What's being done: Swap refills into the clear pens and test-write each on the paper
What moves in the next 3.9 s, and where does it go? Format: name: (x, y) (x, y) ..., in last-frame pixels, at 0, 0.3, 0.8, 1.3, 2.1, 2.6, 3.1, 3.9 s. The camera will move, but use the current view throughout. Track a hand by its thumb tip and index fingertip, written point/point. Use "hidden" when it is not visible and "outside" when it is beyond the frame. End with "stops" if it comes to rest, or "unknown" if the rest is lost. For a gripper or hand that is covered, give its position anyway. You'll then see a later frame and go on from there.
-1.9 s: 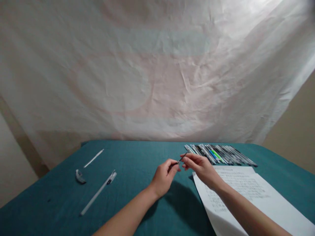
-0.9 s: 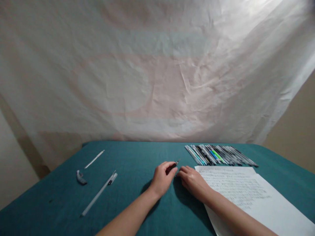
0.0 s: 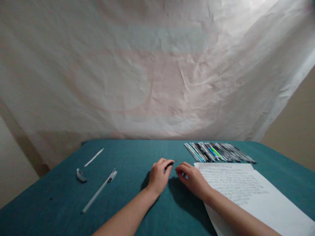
left hand: (172, 166)/(176, 162) (173, 167)/(177, 162) (174, 169)/(179, 164) (174, 170)/(179, 166) stops
right hand: (180, 173)/(175, 173) (184, 164)/(182, 164) (182, 167)/(179, 167) (181, 168)/(179, 167) (181, 169)/(176, 165) (180, 170)/(179, 169) (181, 170)/(180, 174) (180, 172)/(180, 171)

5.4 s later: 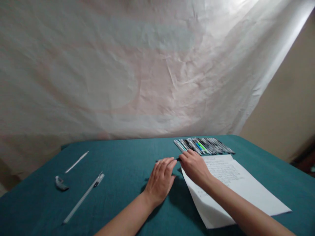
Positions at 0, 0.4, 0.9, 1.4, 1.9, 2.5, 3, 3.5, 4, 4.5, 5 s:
clear pen with dark grip: (175, 159) (242, 170) (256, 182) (257, 183) (257, 182) (256, 183) (256, 182) (258, 181) (255, 185) (209, 174) (175, 142)
left hand: (173, 175)/(177, 161) (189, 199)/(199, 187) (191, 202)/(199, 191) (191, 202)/(199, 191) unknown
right hand: (183, 160)/(181, 163) (227, 171)/(225, 173) (239, 182)/(242, 186) (240, 183)/(241, 186) (240, 183)/(241, 186) (240, 183)/(241, 186) (240, 183)/(242, 186) (242, 182)/(244, 186) (236, 182)/(233, 180) (202, 175)/(196, 167) (179, 146)/(171, 143)

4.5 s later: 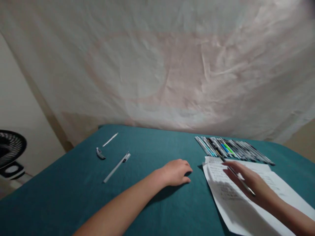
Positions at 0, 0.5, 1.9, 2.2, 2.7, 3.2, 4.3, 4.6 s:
clear pen with dark grip: (238, 177) (198, 137) hidden hidden hidden hidden hidden hidden
clear pen barrel: (116, 168) (116, 168) hidden (135, 158) (178, 159) (177, 162) (182, 153) (191, 163)
clear pen cap: (127, 157) (127, 157) hidden hidden hidden (183, 160) stops
thin black ink refill: hidden hidden hidden hidden hidden (184, 157) (188, 149) (195, 161)
small black pen end plug: (124, 161) (124, 161) hidden hidden hidden (180, 163) hidden hidden
left hand: (192, 183)/(194, 175) (195, 177)/(196, 172) (128, 159)/(129, 158) (139, 158)/(138, 162) (180, 161)/(182, 164) (179, 163)/(180, 159) (187, 157)/(188, 155) (198, 165)/(198, 160)
right hand: (229, 176)/(222, 166) (202, 142)/(194, 138) (196, 191)/(187, 183) (197, 190)/(187, 184) (197, 189)/(188, 184) (198, 187)/(190, 186) (197, 187)/(191, 184) (200, 182)/(196, 181)

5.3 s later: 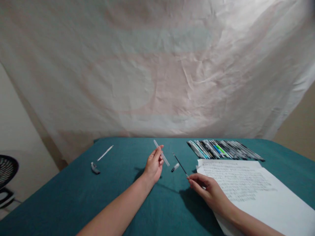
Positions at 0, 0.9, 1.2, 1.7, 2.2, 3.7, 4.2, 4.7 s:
clear pen barrel: (161, 153) (160, 154) (170, 160) (162, 155) (164, 157) stops
thin black ink refill: (181, 167) (179, 168) (175, 163) hidden hidden hidden hidden hidden
small black pen end plug: (173, 170) (173, 170) (173, 170) (176, 164) (179, 158) stops
left hand: (161, 149)/(163, 147) (159, 151)/(161, 152) (166, 155)/(169, 157) (160, 154)/(162, 154) (164, 156)/(165, 155) (166, 156)/(168, 156) stops
right hand: (191, 182)/(188, 183) (192, 179)/(189, 180) (181, 167)/(185, 166) (172, 173)/(170, 175) (180, 161)/(179, 160) (182, 159)/(180, 160) (182, 159)/(181, 166) (180, 161)/(180, 161)

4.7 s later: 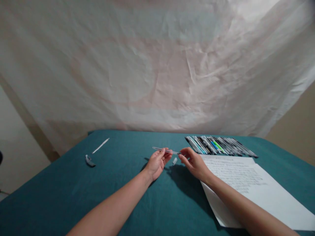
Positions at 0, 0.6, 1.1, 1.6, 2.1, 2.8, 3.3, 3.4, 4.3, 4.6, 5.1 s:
clear pen barrel: (165, 151) (166, 151) (166, 151) (166, 151) (166, 151) (166, 150) (168, 151) (170, 152) (253, 145) (275, 181) (280, 185)
small black pen end plug: (179, 153) (179, 155) (179, 155) (179, 154) (179, 154) (180, 153) (205, 151) (211, 150) (278, 146) (307, 183) (313, 186)
left hand: (165, 150)/(167, 150) (165, 150)/(167, 150) (166, 150)/(168, 150) (166, 150)/(168, 150) (166, 150)/(169, 150) (167, 150)/(169, 150) (165, 150)/(168, 150) (167, 151)/(170, 152) (213, 217)/(223, 203) (212, 217)/(221, 203) (210, 215)/(222, 203)
right hand: (180, 156)/(180, 156) (180, 156)/(180, 157) (181, 155)/(182, 163) (181, 155)/(181, 159) (182, 152)/(180, 160) (182, 152)/(182, 163) (180, 157)/(177, 152) (177, 163)/(174, 148) (240, 145)/(235, 145) (256, 179)/(255, 182) (262, 181)/(266, 188)

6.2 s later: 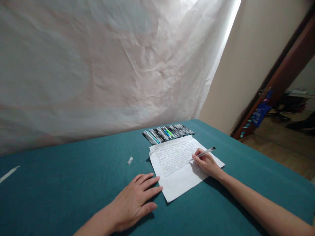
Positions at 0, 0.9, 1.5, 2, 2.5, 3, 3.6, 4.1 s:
clear pen barrel: (202, 155) (202, 155) (203, 154) (203, 155) (203, 155) (205, 153) (176, 156) (138, 172)
small black pen end plug: (214, 148) (213, 149) (213, 149) (214, 149) (214, 149) (218, 147) (190, 160) (152, 184)
left hand: (155, 208)/(165, 189) (155, 208)/(165, 189) (155, 208)/(164, 189) (155, 207)/(165, 190) (155, 207)/(165, 190) (147, 182)/(153, 172) (131, 154)/(134, 152) (124, 149)/(125, 152)
right hand: (193, 156)/(197, 160) (193, 157)/(197, 160) (194, 156)/(197, 160) (194, 157)/(197, 160) (194, 157)/(197, 160) (196, 153)/(198, 157) (170, 156)/(166, 154) (141, 178)/(131, 175)

